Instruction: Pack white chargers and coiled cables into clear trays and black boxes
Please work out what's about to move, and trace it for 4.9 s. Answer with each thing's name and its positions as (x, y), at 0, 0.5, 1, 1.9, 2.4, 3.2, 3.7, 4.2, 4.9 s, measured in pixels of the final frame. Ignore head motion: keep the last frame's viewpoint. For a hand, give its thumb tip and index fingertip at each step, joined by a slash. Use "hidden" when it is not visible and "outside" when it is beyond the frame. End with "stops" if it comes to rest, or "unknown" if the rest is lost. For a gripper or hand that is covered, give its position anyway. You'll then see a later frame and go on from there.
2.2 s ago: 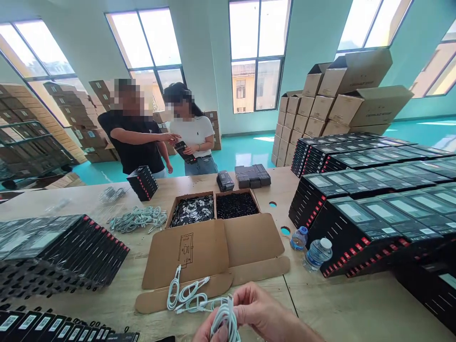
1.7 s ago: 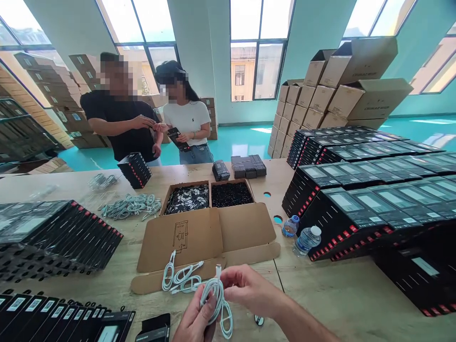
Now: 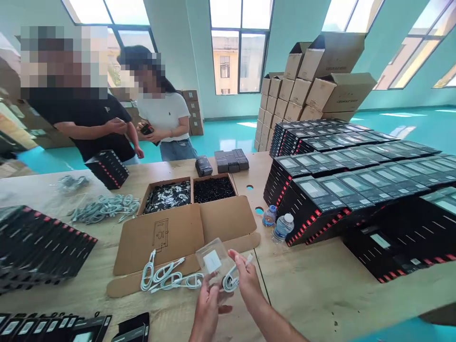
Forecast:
coiled white cable: (232, 279) (211, 293) (204, 295) (197, 303) (198, 309) (191, 320) (194, 321) (194, 331) (192, 329)
clear tray with white charger: (214, 267) (197, 274) (189, 277) (182, 285) (183, 290) (181, 295) (185, 296) (185, 303) (183, 302)
left hand: (221, 282)/(219, 272) (203, 289)/(209, 280) (196, 289)/(199, 283) (181, 290)/(179, 261) (194, 293)/(185, 262) (189, 304)/(188, 267) (190, 305)/(188, 270) (186, 311)/(187, 276) (184, 310)/(182, 269)
right hand: (236, 253)/(229, 252) (212, 271)/(207, 255) (212, 286)/(208, 267) (206, 283)/(202, 271) (199, 274)/(199, 278) (191, 288)/(184, 282) (196, 279)/(189, 285) (201, 292)/(189, 283) (209, 312)/(187, 276)

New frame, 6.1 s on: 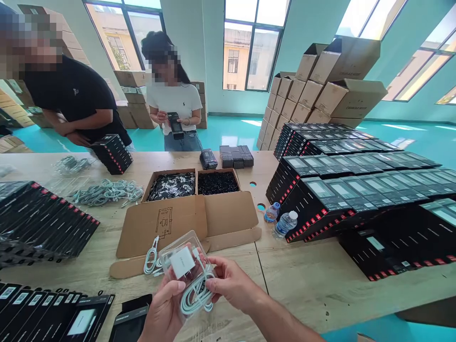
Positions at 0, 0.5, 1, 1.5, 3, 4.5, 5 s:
coiled white cable: (197, 294) (203, 287) (214, 300) (202, 305) (211, 289) hidden hidden
clear tray with white charger: (187, 273) (197, 265) (212, 276) (196, 282) (218, 270) (135, 325) outside
black windowed box: (130, 321) (130, 321) (130, 321) (130, 321) hidden hidden outside
left hand: (187, 282)/(185, 246) (201, 282)/(190, 258) (166, 282)/(167, 276) (194, 269)/(188, 251) unknown
right hand: (200, 287)/(195, 268) (213, 252)/(216, 238) (219, 253)/(215, 241) (208, 257)/(202, 237) (233, 249)/(230, 243) (145, 310)/(142, 296) outside/(135, 328)

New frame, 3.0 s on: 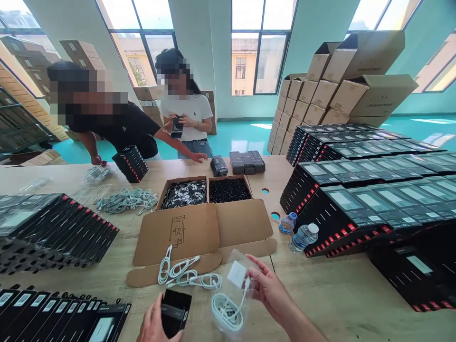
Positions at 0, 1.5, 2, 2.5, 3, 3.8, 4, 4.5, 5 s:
coiled white cable: (227, 311) hidden hidden hidden (188, 329) outside outside outside hidden
clear tray with white charger: (234, 289) outside outside outside (175, 328) outside outside outside hidden
black windowed box: hidden hidden outside outside outside outside outside outside (113, 336)
right hand: (249, 267)/(246, 258) (161, 329)/(159, 311) outside (175, 322)/(163, 321) (187, 274)/(194, 268) (216, 305)/(218, 302) (217, 314)/(219, 313) (216, 319)/(213, 309) (190, 321)/(186, 304)

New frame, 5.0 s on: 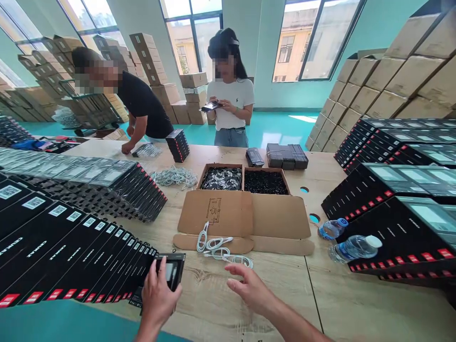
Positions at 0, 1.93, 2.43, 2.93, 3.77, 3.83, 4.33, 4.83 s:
coiled white cable: (239, 260) (239, 260) (239, 260) (239, 260) (239, 260) (239, 260) (239, 260) (258, 283)
black windowed box: (168, 274) hidden (161, 265) stops
black windowed box: hidden hidden hidden (240, 285) (218, 284) (217, 286) (194, 302) (207, 290)
clear tray with white charger: hidden hidden hidden hidden hidden hidden (232, 288) (240, 297)

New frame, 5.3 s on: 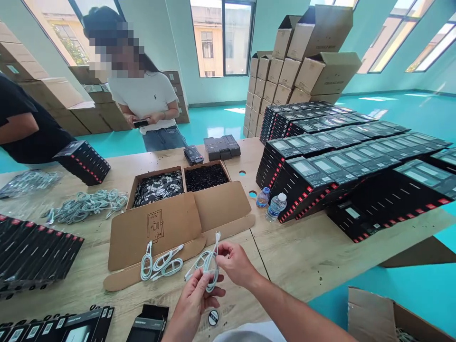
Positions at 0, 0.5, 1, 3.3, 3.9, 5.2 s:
coiled white cable: (207, 266) (206, 265) (205, 267) (223, 275) (201, 283) (173, 304)
clear tray with white charger: (209, 309) (209, 309) (209, 309) hidden (191, 259) (176, 274)
left hand: (211, 271)/(217, 270) (201, 268)/(201, 285) (201, 271)/(200, 293) unknown
right hand: (218, 261)/(213, 260) (212, 253)/(211, 255) (220, 243)/(228, 228) (221, 245)/(216, 249) (206, 267)/(203, 243) (200, 259)/(199, 252)

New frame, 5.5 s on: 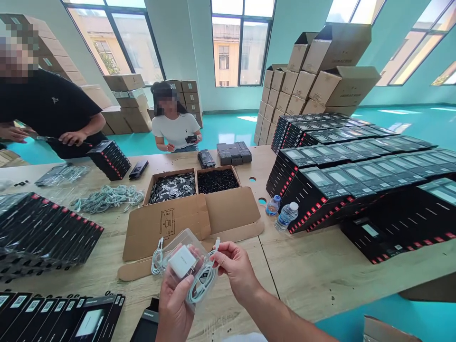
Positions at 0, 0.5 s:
right hand: (210, 252)/(213, 251) (202, 258)/(192, 255)

